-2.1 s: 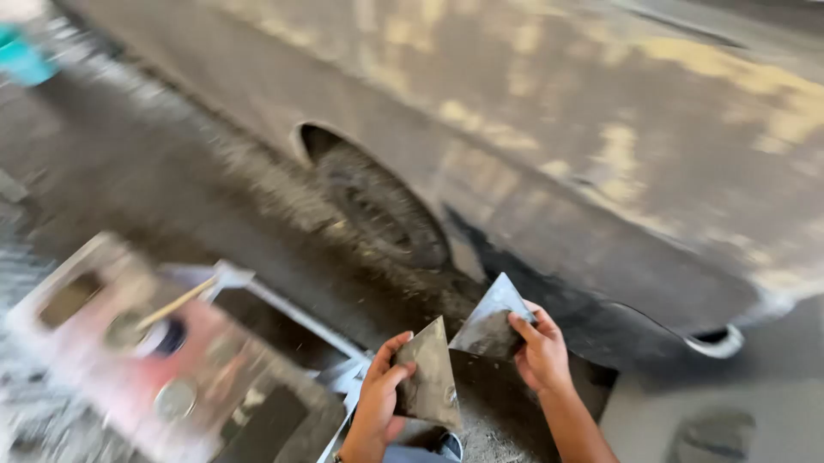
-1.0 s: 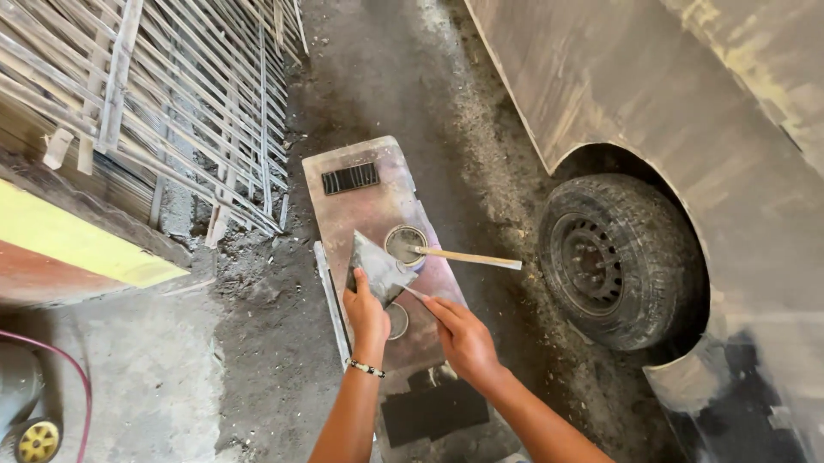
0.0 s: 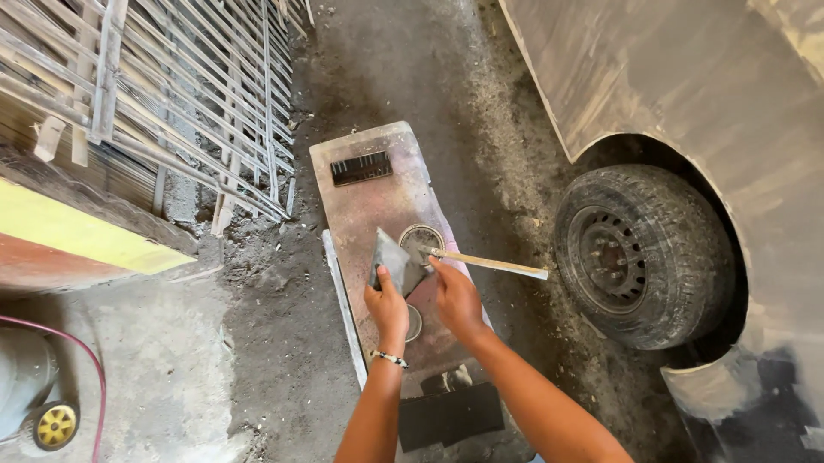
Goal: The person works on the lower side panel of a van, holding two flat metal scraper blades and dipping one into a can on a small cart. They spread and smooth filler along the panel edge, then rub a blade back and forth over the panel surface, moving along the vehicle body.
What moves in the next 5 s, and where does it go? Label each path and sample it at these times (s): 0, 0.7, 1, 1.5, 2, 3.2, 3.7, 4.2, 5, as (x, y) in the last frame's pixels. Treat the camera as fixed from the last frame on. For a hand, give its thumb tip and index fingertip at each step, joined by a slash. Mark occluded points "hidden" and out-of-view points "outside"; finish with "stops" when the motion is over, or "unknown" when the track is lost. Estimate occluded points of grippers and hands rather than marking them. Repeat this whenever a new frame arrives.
flat metal scraper blade: (389, 261) (378, 275) (379, 283) (378, 289) (376, 295) (413, 258) (404, 265) (421, 286) (406, 309)
flat metal scraper blade: (417, 268) (445, 229) (456, 231) (456, 229) (480, 231) (426, 309) (429, 325) (421, 347) (417, 348)
left hand: (383, 267)/(391, 277) (363, 277)/(373, 278) (362, 287)/(375, 290) (362, 294)/(375, 295) (359, 300)/(372, 304) (392, 269)/(414, 265) (402, 263)/(413, 252) (422, 285)/(441, 277) (376, 292)/(425, 267)
right hand: (439, 275)/(432, 258) (439, 213)/(449, 212) (437, 224)/(444, 214) (436, 225)/(444, 210) (457, 226)/(463, 210) (436, 318)/(420, 294) (466, 358)/(442, 342) (455, 380)/(427, 358) (448, 363)/(428, 334)

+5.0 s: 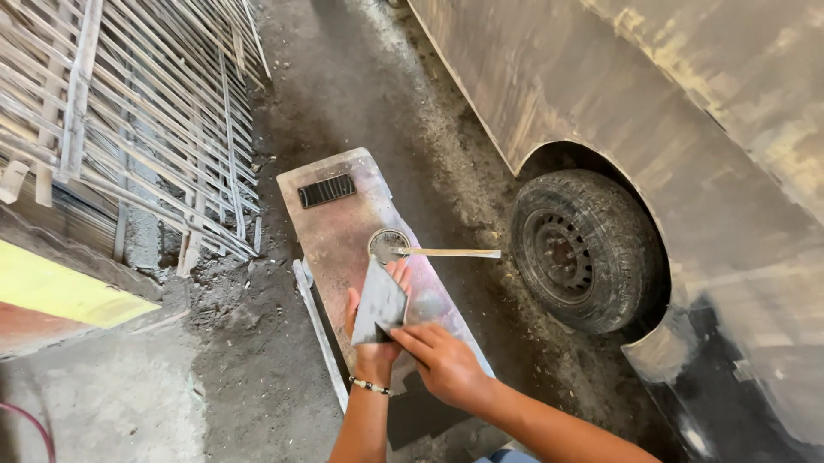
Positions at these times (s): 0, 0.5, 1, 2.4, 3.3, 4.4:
flat metal scraper blade: (379, 302) (378, 314) (380, 334) (382, 344) (402, 347) (379, 295)
flat metal scraper blade: (390, 332) (395, 318) (390, 333) (403, 313) (424, 336) (405, 291)
left hand: (348, 288)/(392, 263) (361, 298)/(403, 269) (367, 318)/(395, 288) (356, 325)/(386, 296) (412, 307)/(427, 321) (386, 306)/(383, 293)
right hand: (421, 342)/(398, 317) (419, 334)/(400, 307) (402, 336)/(391, 301) (424, 328)/(406, 299) (413, 310)/(430, 305) (416, 315)/(403, 289)

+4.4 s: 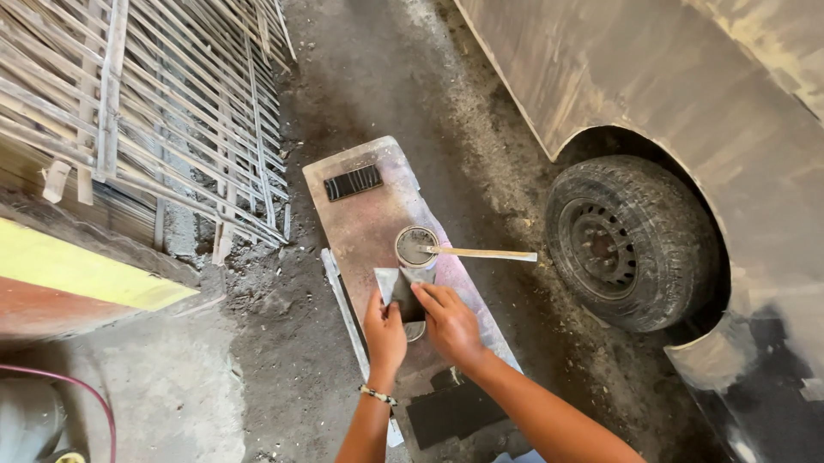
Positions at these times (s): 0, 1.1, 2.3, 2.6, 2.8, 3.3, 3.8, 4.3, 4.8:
flat metal scraper blade: (389, 289) (380, 299) (398, 304) (394, 305) (393, 313) (398, 306) (400, 305) (395, 307) (389, 301)
flat metal scraper blade: (416, 288) (433, 279) (428, 315) (402, 337) (409, 322) (397, 337) (400, 331) (403, 324) (402, 311)
left hand: (396, 302)/(393, 288) (371, 308)/(366, 293) (369, 298)/(401, 280) (363, 299)/(410, 277) (358, 306)/(406, 273) (374, 306)/(413, 275) (382, 308)/(418, 284) (381, 306)/(409, 277) (371, 296)/(404, 272)
right hand: (427, 313)/(414, 286) (443, 265)/(441, 263) (441, 335)/(425, 305) (422, 360)/(402, 329) (428, 337)/(412, 306) (427, 338)/(404, 314) (423, 331)/(406, 306) stops

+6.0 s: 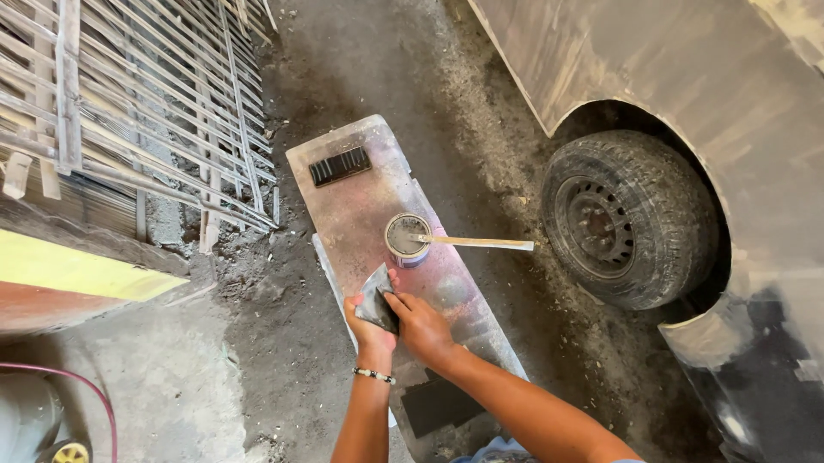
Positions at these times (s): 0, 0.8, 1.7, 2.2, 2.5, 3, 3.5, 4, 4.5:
flat metal scraper blade: (375, 298) (371, 312) (384, 327) (359, 339) (381, 355) (395, 347) (393, 336) (391, 344) (402, 344)
flat metal scraper blade: (388, 309) (382, 321) (405, 317) (416, 315) (421, 323) (423, 334) (425, 357) (450, 328) (418, 314)
left hand: (359, 295)/(386, 270) (357, 308)/(380, 284) (375, 318)/(388, 303) (337, 320)/(367, 314) (386, 333)/(400, 334) (403, 321)/(407, 338) (401, 318)/(409, 326) (396, 327)/(400, 335) (394, 316)/(392, 319)
right hand: (404, 316)/(387, 294) (396, 323)/(380, 300) (397, 317)/(388, 294) (414, 306)/(415, 300) (421, 296)/(424, 301) (415, 312)/(420, 330) (417, 334)/(419, 349) (455, 335)/(460, 324) (431, 322)/(418, 315)

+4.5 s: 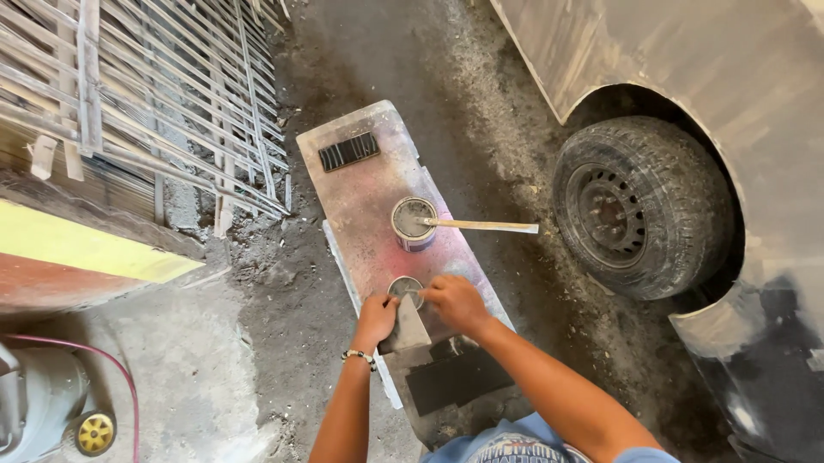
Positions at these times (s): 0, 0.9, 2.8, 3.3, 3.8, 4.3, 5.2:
flat metal scraper blade: (404, 327) (401, 316) outside outside outside outside outside
flat metal scraper blade: (420, 296) (436, 302) outside outside outside outside outside
right hand: (432, 304)/(419, 297) (446, 294)/(441, 283) outside outside outside outside outside

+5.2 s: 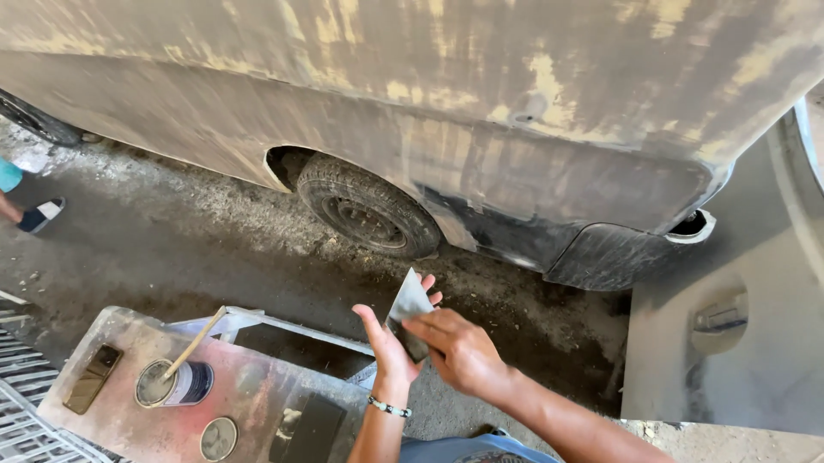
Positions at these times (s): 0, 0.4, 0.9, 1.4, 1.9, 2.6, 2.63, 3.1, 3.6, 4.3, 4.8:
flat metal scraper blade: (409, 310) (409, 303) (413, 302) (416, 312) (416, 319) (417, 323) (418, 324) (417, 331) (403, 347) (346, 346) (323, 320)
flat metal scraper blade: (415, 338) (413, 339) (418, 331) (422, 340) (423, 345) (424, 346) (427, 347) (424, 356) (407, 374) (362, 373) (308, 379)
left hand: (350, 302)/(415, 271) (367, 295)/(420, 270) (394, 299)/(418, 281) (393, 304)/(420, 286) (391, 308)/(419, 292) (391, 309)/(420, 292) (394, 310)/(421, 292) (396, 319)/(420, 302) (390, 337)/(408, 319) (338, 345)/(333, 321) (279, 311)/(335, 285)
right hand: (431, 353)/(406, 326) (432, 345)/(407, 319) (434, 332)/(414, 303) (432, 337)/(414, 309) (435, 347)/(415, 317) (441, 348)/(420, 321) (441, 346)/(421, 319) (436, 352)/(417, 327) (416, 360)/(401, 334) (366, 359)/(356, 342) (324, 394)/(302, 361)

